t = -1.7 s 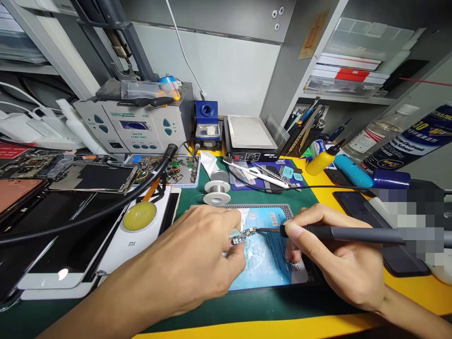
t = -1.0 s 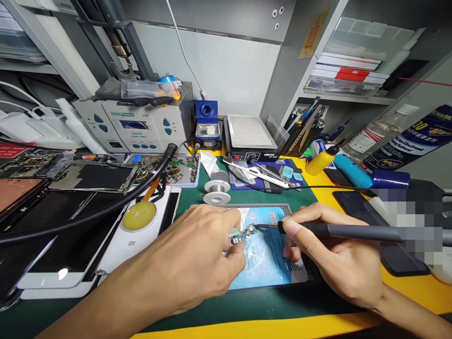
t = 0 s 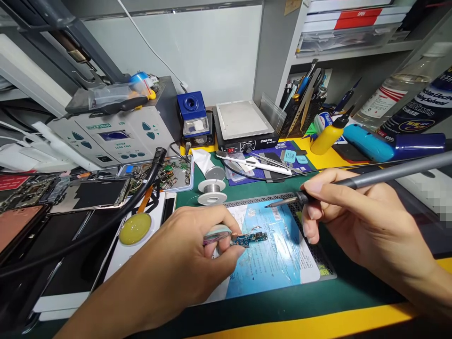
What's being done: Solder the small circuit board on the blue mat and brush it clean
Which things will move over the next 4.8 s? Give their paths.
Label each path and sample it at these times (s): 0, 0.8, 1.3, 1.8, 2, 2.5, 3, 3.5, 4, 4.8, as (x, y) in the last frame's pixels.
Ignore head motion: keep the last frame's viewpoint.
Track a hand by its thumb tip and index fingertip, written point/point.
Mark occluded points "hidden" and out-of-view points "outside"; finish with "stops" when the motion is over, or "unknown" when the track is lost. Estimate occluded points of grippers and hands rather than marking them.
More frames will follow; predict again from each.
soldering iron with dark gray handle: (355, 182) (363, 181) (362, 182) (366, 174) (366, 171) (356, 174) (352, 184) (354, 194) (344, 199) (342, 203)
small round spool of desoldering braid: (217, 234) (219, 236) (212, 226) (193, 218) (216, 235) (214, 255) hidden hidden hidden hidden
left hand: (232, 245)/(229, 247) (231, 246)/(232, 242) (229, 226)/(227, 241) (229, 219)/(227, 237) (229, 231)/(232, 241) (225, 241)/(226, 249) (223, 264)/(221, 268) (230, 275)/(232, 271) (232, 292)/(226, 297) (231, 292)/(226, 301)
right hand: (307, 184)/(317, 199) (305, 185)/(315, 200) (309, 184)/(317, 198) (317, 174)/(323, 196) (315, 173)/(320, 189) (307, 180)/(317, 189) (299, 196)/(307, 210) (299, 209)/(305, 220) (287, 220)/(298, 233) (282, 225)/(295, 235)

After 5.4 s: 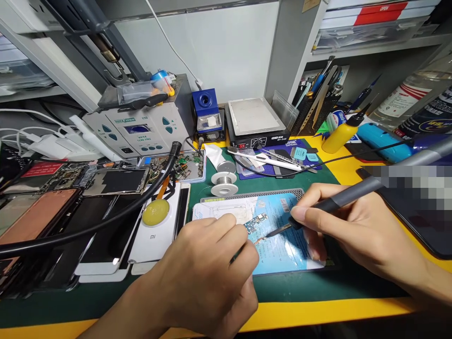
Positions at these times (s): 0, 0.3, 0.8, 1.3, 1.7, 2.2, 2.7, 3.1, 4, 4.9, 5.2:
soldering iron with dark gray handle: (347, 196) (352, 201) (368, 243) (375, 252) (365, 239) (355, 236) (357, 236) (364, 236) (359, 211) (335, 198) (333, 196)
small round spool of desoldering braid: hidden hidden hidden hidden hidden hidden hidden (227, 259) (237, 244) (231, 242) (229, 243)
left hand: (241, 270)/(237, 277) (241, 270)/(238, 275) (238, 269)/(233, 277) (241, 269)/(233, 278) (240, 271)/(235, 278) (240, 270)/(235, 280) (240, 270)/(238, 276) (234, 266)/(251, 249) (244, 251)/(256, 232) (238, 249)/(253, 229) (234, 250)/(251, 226)
right hand: (290, 217)/(304, 226) (289, 220)/(307, 230) (298, 237)/(311, 252) (311, 241)/(313, 247) (311, 243)/(312, 242) (306, 242)/(306, 244) (305, 241)/(307, 246) (306, 241)/(307, 249) (317, 207)/(313, 212) (305, 199)/(299, 204) (307, 201)/(298, 201)

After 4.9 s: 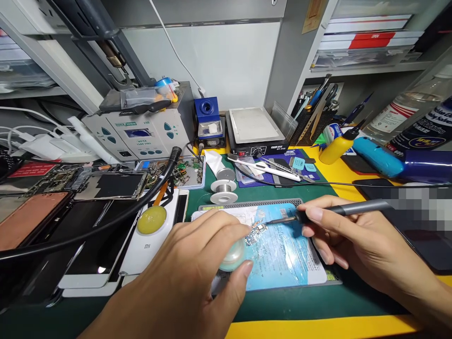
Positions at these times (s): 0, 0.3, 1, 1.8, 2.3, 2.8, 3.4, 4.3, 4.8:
soldering iron with dark gray handle: (335, 211) (334, 209) (338, 208) (338, 216) (343, 226) (340, 211) (345, 220) (408, 174) (217, 79)
small round spool of desoldering braid: (232, 254) (229, 256) (234, 256) (237, 257) (248, 254) (246, 252) (245, 254) (171, 209) (127, 182)
left hand: (238, 262)/(254, 241) (234, 263)/(252, 238) (238, 264)/(254, 244) (241, 259)/(254, 241) (251, 252)/(253, 243) (256, 245)/(252, 244) (253, 245)/(253, 243) (176, 189)/(183, 183) (105, 149)/(136, 157)
right hand: (306, 211)/(299, 216) (308, 213)/(298, 212) (307, 209)/(301, 215) (302, 213)/(302, 224) (301, 213)/(305, 231) (293, 207)/(304, 225) (296, 211)/(303, 229) (320, 172)/(312, 175) (199, 87)/(206, 87)

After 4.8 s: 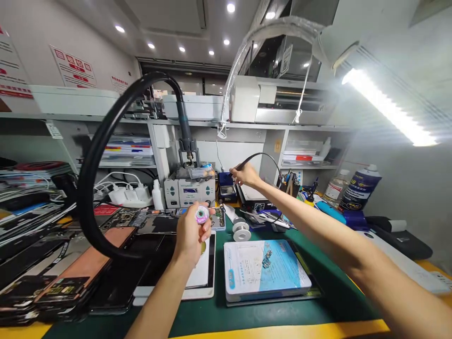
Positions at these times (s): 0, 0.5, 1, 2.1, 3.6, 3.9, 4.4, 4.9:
soldering iron with dark gray handle: (238, 169) (228, 172) (232, 180) stops
small round spool of desoldering braid: (202, 215) (198, 214) (207, 220) (235, 228) (243, 238) stops
small thin metal scissors: hidden hidden (281, 194) (282, 208) (271, 234) stops
left hand: (199, 198)/(207, 203) (207, 202)/(208, 205) (217, 207)/(216, 213) (247, 220)/(239, 221) (262, 235)/(260, 246) (263, 236)/(260, 247) (263, 232)/(260, 244) (264, 233)/(261, 243)
right hand: (230, 171)/(231, 170) (223, 177)/(225, 177) (278, 194)/(279, 201) (284, 212)/(277, 211) (272, 236)/(287, 256) (273, 240)/(289, 257) (272, 239)/(289, 260) (271, 239)/(289, 262)

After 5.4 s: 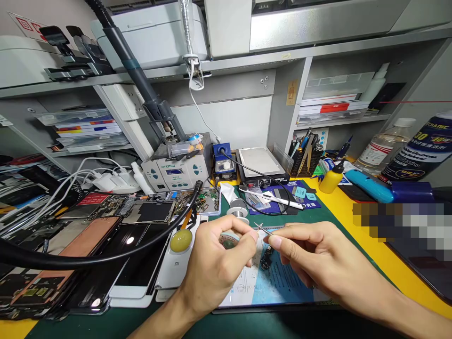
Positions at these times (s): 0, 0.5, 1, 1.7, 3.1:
small thin metal scissors: (268, 233) (268, 231) (273, 233) (266, 222) (280, 217)
left hand: (259, 233)/(255, 249) (258, 231)/(257, 246) (263, 230)/(261, 249) (257, 225)/(250, 241) (263, 231)/(261, 247)
right hand: (266, 243)/(281, 266) (276, 244)/(265, 246) (277, 237)/(276, 259) (270, 231)/(279, 251) (278, 223)/(278, 233)

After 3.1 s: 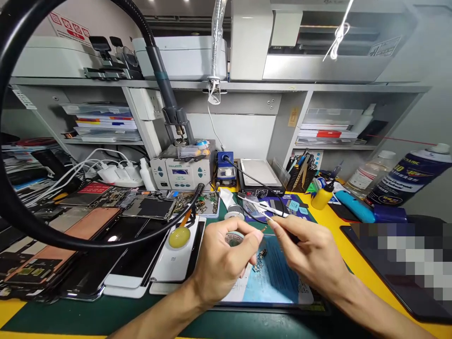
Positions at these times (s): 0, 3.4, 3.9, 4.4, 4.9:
small round spool of desoldering braid: (234, 239) outside (237, 238) (232, 239) (235, 243)
small thin metal scissors: (275, 223) hidden (299, 229) (293, 246) (292, 248)
left hand: (260, 232)/(257, 247) outside (263, 247)/(257, 249) (258, 247)/(248, 260) (268, 252)/(258, 263)

